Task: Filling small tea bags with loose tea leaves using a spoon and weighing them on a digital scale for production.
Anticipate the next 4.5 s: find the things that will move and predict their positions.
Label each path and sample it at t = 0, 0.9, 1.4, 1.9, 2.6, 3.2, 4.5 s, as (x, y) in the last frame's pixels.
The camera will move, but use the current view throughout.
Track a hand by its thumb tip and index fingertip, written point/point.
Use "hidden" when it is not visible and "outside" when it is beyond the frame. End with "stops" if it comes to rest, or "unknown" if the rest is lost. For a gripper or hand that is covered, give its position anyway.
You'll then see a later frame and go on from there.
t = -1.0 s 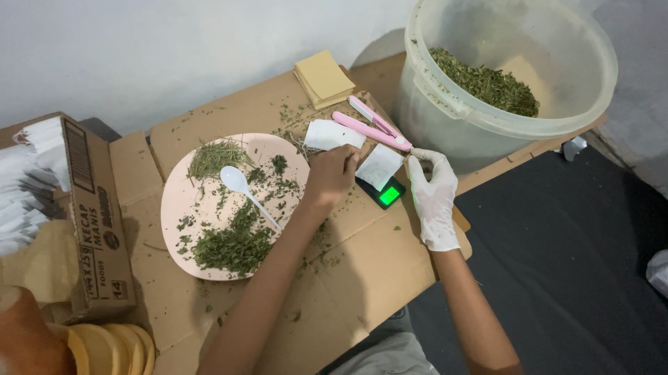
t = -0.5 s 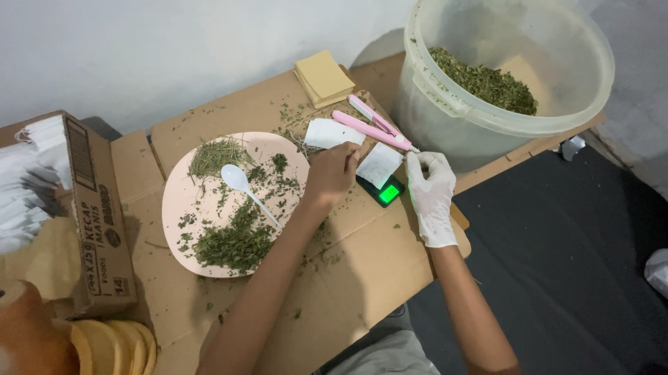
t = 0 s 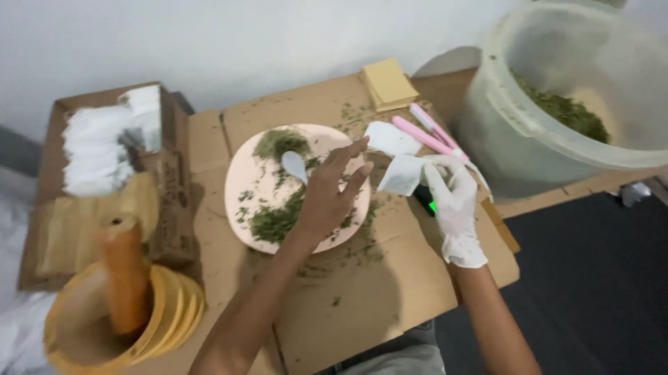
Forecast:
white tea bag: (402, 175) (249, 169) (269, 181) (271, 180) (272, 163) (276, 169) (255, 158)
white plastic spoon: (300, 172) (298, 161) (316, 141) (309, 165) (302, 157) (299, 162) (306, 140)
left hand: (369, 168)/(369, 139) (245, 164)/(239, 176) (268, 179)/(262, 179) (272, 180)/(269, 179) (256, 169)/(258, 164) (254, 169)/(258, 164) (235, 164)/(246, 164)
right hand: (428, 168)/(426, 164) (311, 176)/(316, 168) (337, 141)/(329, 134) (319, 165)/(314, 157) (312, 160)/(304, 156) (302, 167)/(297, 161) (324, 140)/(312, 132)

